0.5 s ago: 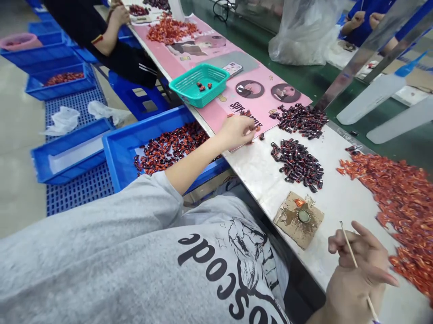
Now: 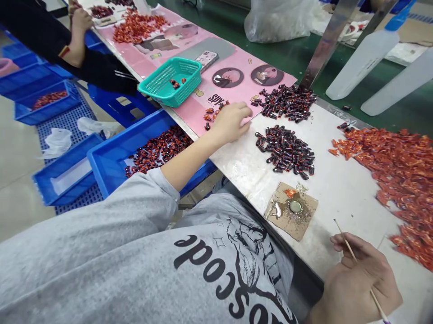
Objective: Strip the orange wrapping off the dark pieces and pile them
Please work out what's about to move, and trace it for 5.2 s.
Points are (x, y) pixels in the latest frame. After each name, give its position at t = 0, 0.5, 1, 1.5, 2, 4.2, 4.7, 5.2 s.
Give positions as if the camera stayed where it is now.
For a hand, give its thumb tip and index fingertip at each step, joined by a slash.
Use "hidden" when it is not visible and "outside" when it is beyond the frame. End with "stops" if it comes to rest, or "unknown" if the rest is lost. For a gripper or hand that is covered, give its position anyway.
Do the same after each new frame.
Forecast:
wooden stick with purple end: (362, 274) (324, 247) (325, 247) (327, 254) (324, 254) (375, 193) (373, 187) (373, 256)
dark plastic piece: hidden (264, 139) (278, 186) (287, 199) (290, 203) (285, 205) (294, 203) (320, 217)
left hand: (248, 123)/(251, 119) (264, 143)/(270, 139) (281, 186)/(286, 181) (291, 200)/(291, 195) (293, 204)/(294, 197) (293, 209)/(290, 202) (306, 210)/(304, 201) (330, 221)/(330, 212)
right hand: (377, 252)/(347, 239) (305, 217)/(297, 216) (308, 215)/(296, 218) (319, 228)/(305, 224) (309, 224)/(298, 221) (368, 178)/(371, 178) (367, 172)/(366, 172) (344, 223)/(352, 218)

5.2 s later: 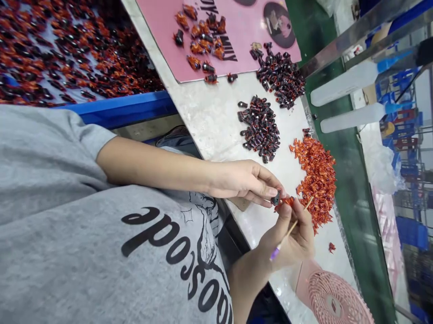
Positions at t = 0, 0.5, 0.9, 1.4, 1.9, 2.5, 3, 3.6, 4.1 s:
wooden stick with purple end: (292, 228) (304, 244) (306, 255) (298, 265) (290, 264) (296, 256) (292, 242) (279, 231) (267, 220)
dark plastic piece: (275, 199) (299, 220) (308, 227) (297, 237) (282, 241) (272, 223) (266, 193) (237, 128) (220, 92)
orange plastic piece: (286, 202) (305, 218) (313, 232) (302, 242) (288, 246) (286, 230) (273, 201) (237, 126) (218, 87)
left hand: (281, 203)/(284, 197) (302, 218)/(309, 217) (308, 226)/(314, 224) (298, 236)/(294, 241) (287, 243)/(273, 237) (293, 224)/(259, 223) (271, 185)/(251, 192) (232, 93)/(228, 92) (239, 125)/(246, 129)
right hand: (286, 205)/(291, 202) (304, 215)/(312, 213) (299, 227)/(316, 227) (286, 230)/(300, 234) (278, 230)/(287, 233) (268, 219)/(305, 227) (279, 216)/(302, 217) (285, 220)/(294, 207) (257, 199)/(256, 196)

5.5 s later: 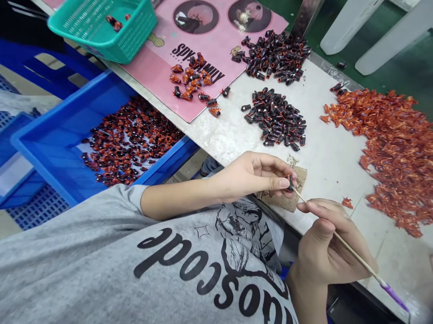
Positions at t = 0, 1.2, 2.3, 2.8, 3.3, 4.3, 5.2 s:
wooden stick with purple end: (346, 245) (364, 225) (379, 236) hidden hidden (328, 222) (324, 220)
dark plastic piece: (290, 184) (290, 198) (313, 175) (304, 158) (295, 139) (296, 190) (290, 188)
orange plastic piece: hidden hidden (345, 201) hidden hidden (301, 197) (299, 190)
left hand: (301, 190)/(295, 179) (297, 210)/(299, 195) (326, 182)/(318, 174) (320, 153)/(308, 151) (310, 153)/(302, 141) (295, 184)/(298, 193) (300, 204)/(290, 182)
right hand: (320, 214)/(310, 205) (349, 206)/(320, 205) (341, 199)/(347, 202) unknown

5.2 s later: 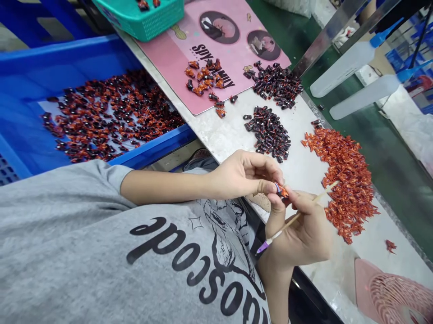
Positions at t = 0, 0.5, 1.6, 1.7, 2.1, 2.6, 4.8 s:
wooden stick with purple end: (298, 216) (306, 215) (292, 224) (287, 220) (297, 229) (293, 237) hidden
dark plastic piece: (278, 190) (279, 178) hidden hidden hidden hidden hidden
orange plastic piece: (284, 193) (283, 182) hidden hidden hidden hidden hidden
dark plastic piece: hidden hidden hidden (250, 122) (267, 182) (270, 188) (263, 186)
left hand: (284, 202)/(278, 185) (280, 183)/(279, 178) (247, 122)/(254, 121) (250, 128)/(256, 126) (275, 184)/(271, 179) (278, 189)/(274, 183) (274, 190)/(265, 182)
right hand: (268, 190)/(282, 189) (279, 197)/(300, 187) (294, 204)/(277, 200) (288, 200)/(273, 198) (307, 215)/(284, 203) (300, 226)/(278, 209) unknown

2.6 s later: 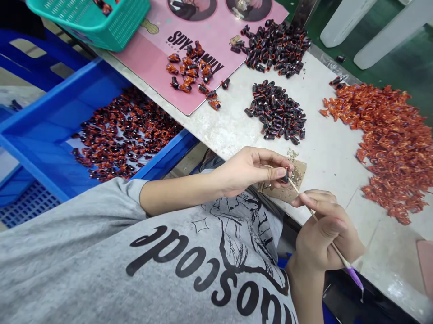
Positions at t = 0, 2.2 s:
dark plastic piece: (286, 176) (277, 175)
left hand: (296, 176)/(290, 169) (291, 177)/(280, 170)

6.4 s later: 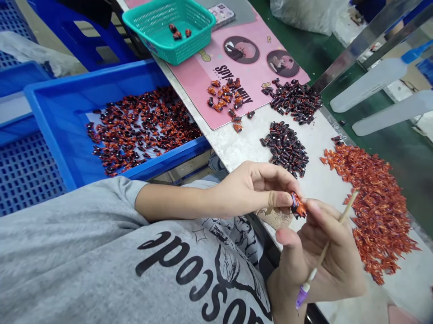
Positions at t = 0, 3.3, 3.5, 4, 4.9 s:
wooden stick with purple end: hidden (324, 240) (316, 236) (289, 229) (337, 259)
dark plastic piece: hidden (263, 174) (264, 183) (270, 191) (281, 207)
left hand: (310, 209)/(296, 199) (270, 176)/(269, 168) (272, 188)/(274, 179) unknown

